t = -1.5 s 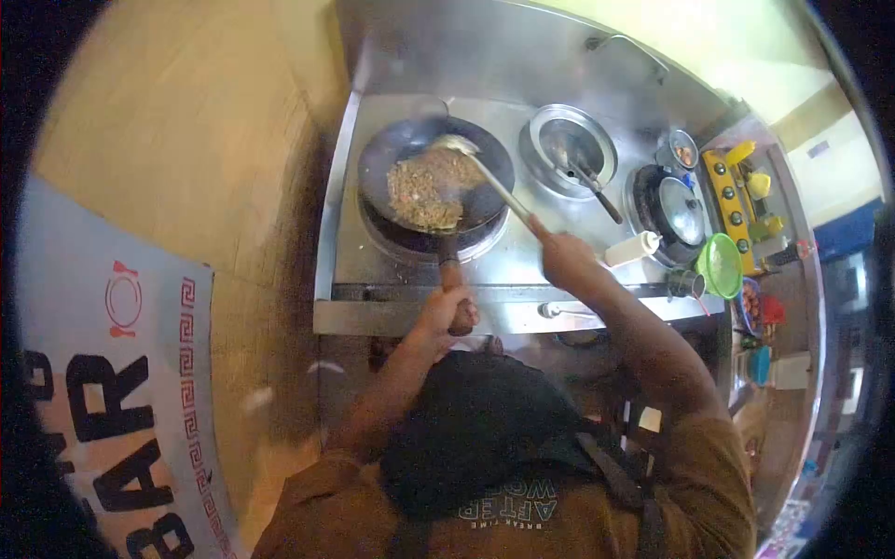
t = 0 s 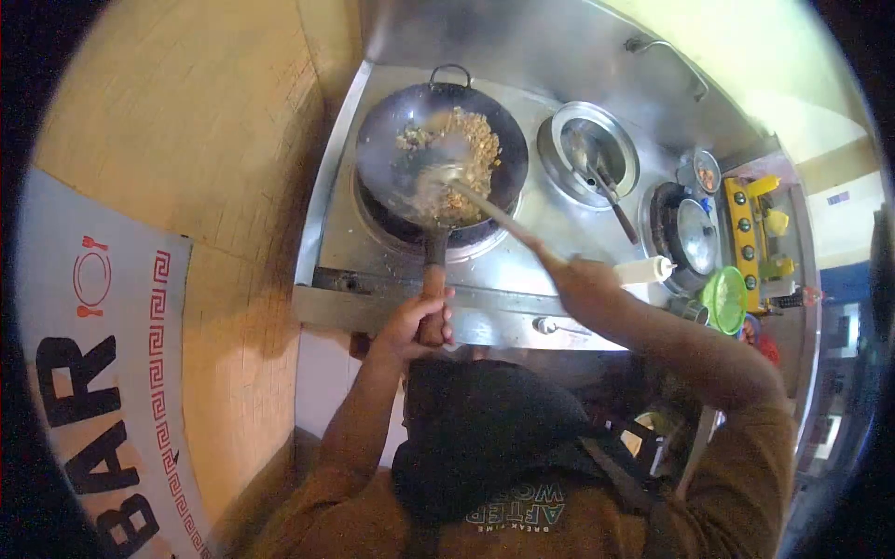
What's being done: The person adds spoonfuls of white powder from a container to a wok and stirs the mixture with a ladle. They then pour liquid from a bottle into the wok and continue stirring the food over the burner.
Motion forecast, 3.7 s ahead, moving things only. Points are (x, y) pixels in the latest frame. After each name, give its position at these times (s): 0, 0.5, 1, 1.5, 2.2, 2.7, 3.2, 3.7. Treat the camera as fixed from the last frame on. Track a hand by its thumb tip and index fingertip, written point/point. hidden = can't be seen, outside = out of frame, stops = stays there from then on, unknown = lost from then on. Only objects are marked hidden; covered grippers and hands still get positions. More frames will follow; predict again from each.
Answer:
black wok with wooden handle: (442, 157) (445, 166) (435, 151) (437, 152) (448, 175) (447, 181) (437, 151) (437, 151)
long-handled metal ladle: (503, 219) (578, 202) (498, 202) (493, 182) (527, 216) (528, 222) (514, 187) (499, 178)
left hand: (440, 301)/(454, 298) (454, 307)/(453, 315) (441, 307)/(438, 302) (443, 298)/(443, 294) (471, 308)/(467, 315) (472, 325)/(468, 327) (420, 327)/(438, 338) (456, 364)/(458, 364)
right hand: (557, 268)/(538, 233) (646, 249)/(617, 212) (509, 237)/(505, 218) (522, 228)/(520, 202) (551, 261)/(539, 214) (590, 290)/(567, 243) (548, 258)/(539, 213) (547, 244)/(534, 204)

